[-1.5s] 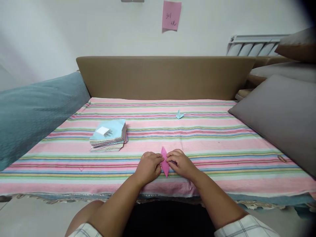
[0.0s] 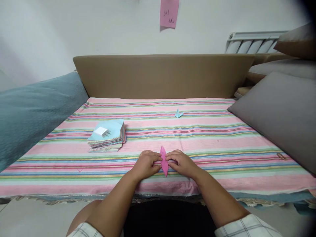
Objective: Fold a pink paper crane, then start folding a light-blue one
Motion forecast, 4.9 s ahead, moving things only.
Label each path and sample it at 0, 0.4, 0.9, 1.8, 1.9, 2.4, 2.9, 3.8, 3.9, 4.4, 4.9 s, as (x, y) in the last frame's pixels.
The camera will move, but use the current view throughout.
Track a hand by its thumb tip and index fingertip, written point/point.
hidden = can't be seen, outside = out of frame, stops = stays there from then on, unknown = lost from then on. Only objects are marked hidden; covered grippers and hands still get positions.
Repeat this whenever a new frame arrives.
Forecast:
left hand: (160, 166)/(164, 160) (162, 165)/(165, 160) (162, 161)/(165, 159) (161, 163)/(164, 158) (161, 164)/(165, 157) (162, 162)/(163, 161) (161, 160)/(162, 161) (161, 157)/(159, 164) (161, 157)/(159, 164) (161, 158)/(160, 161) (161, 158)/(162, 153)
right hand: (169, 163)/(164, 161) (169, 162)/(165, 160) (167, 161)/(164, 160) (168, 162)/(165, 160) (169, 162)/(164, 159) (168, 162)/(166, 161) (167, 159)/(166, 160) stops

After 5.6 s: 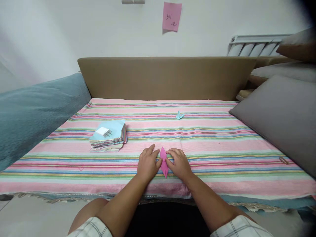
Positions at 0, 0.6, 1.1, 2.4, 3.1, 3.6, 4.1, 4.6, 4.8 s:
pink origami paper: (164, 162) (164, 162) (164, 162) (163, 155) stops
left hand: (161, 158)/(161, 150) (161, 159)/(161, 153) (161, 159)/(161, 154) (168, 172)/(170, 166) stops
right hand: (167, 158)/(165, 153) (166, 153)/(165, 156) (167, 154)/(166, 157) (169, 157)/(164, 154) (166, 156)/(161, 150) (170, 156)/(164, 157) (170, 154)/(165, 150) (168, 153)/(162, 151) (167, 151)/(163, 149)

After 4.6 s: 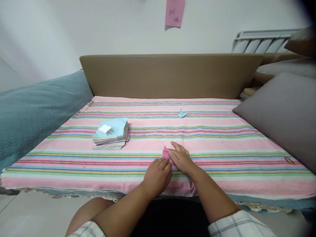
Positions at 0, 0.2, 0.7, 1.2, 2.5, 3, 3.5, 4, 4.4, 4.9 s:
pink origami paper: (166, 154) (166, 154) (166, 154) (166, 160) (166, 160) (166, 160) (166, 155) (162, 156) (164, 158) (166, 162)
left hand: (170, 172)/(172, 166) (171, 172)/(172, 166) (170, 172)/(172, 166) (158, 162)/(165, 156) (158, 162)/(165, 157) (160, 161)/(165, 158) (166, 156)/(165, 151) (163, 153)/(157, 150) (164, 154)/(159, 151) (164, 158)/(165, 155)
right hand: (170, 152)/(164, 150) (169, 150)/(165, 147) (171, 154)/(167, 153) (171, 156)/(167, 153) (169, 156)/(167, 150) (168, 155)/(166, 147) (170, 151)/(170, 143) (166, 154)/(169, 149) (166, 153)/(170, 149) (167, 157)/(165, 154)

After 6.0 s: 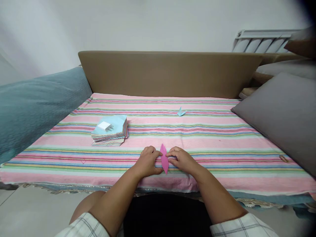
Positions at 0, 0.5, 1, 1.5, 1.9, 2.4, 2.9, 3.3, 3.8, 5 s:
pink origami paper: (164, 159) (164, 156) (164, 152) stops
left hand: (162, 171)/(163, 155) (162, 161)/(163, 155) (162, 156)/(162, 157) stops
right hand: (169, 160)/(164, 156) (170, 160)/(164, 156) (167, 157)/(166, 158) (167, 155)/(167, 158) stops

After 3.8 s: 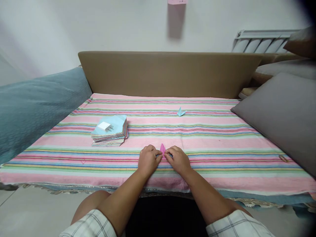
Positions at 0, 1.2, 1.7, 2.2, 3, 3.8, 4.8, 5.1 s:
right hand: (165, 154)/(165, 155) (166, 154)/(166, 154) (166, 153)/(165, 148) (166, 154)/(164, 148) (166, 155)/(165, 151) (164, 153)/(168, 148) (166, 152)/(166, 151) (165, 152)/(164, 151)

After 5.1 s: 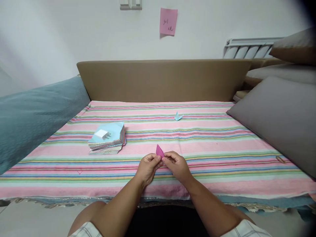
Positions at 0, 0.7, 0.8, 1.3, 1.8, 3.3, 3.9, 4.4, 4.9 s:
pink origami paper: (159, 152) (164, 153) (163, 153) (163, 154) (163, 155) (166, 154) (164, 154) (163, 156) (164, 157)
left hand: (161, 157)/(158, 158) (162, 158)/(163, 161) (162, 158)/(163, 161) (164, 160)/(162, 160) (163, 160)/(161, 161) (164, 161)/(164, 160) (163, 160)/(161, 161) (165, 162)/(163, 163) (166, 163)/(164, 164)

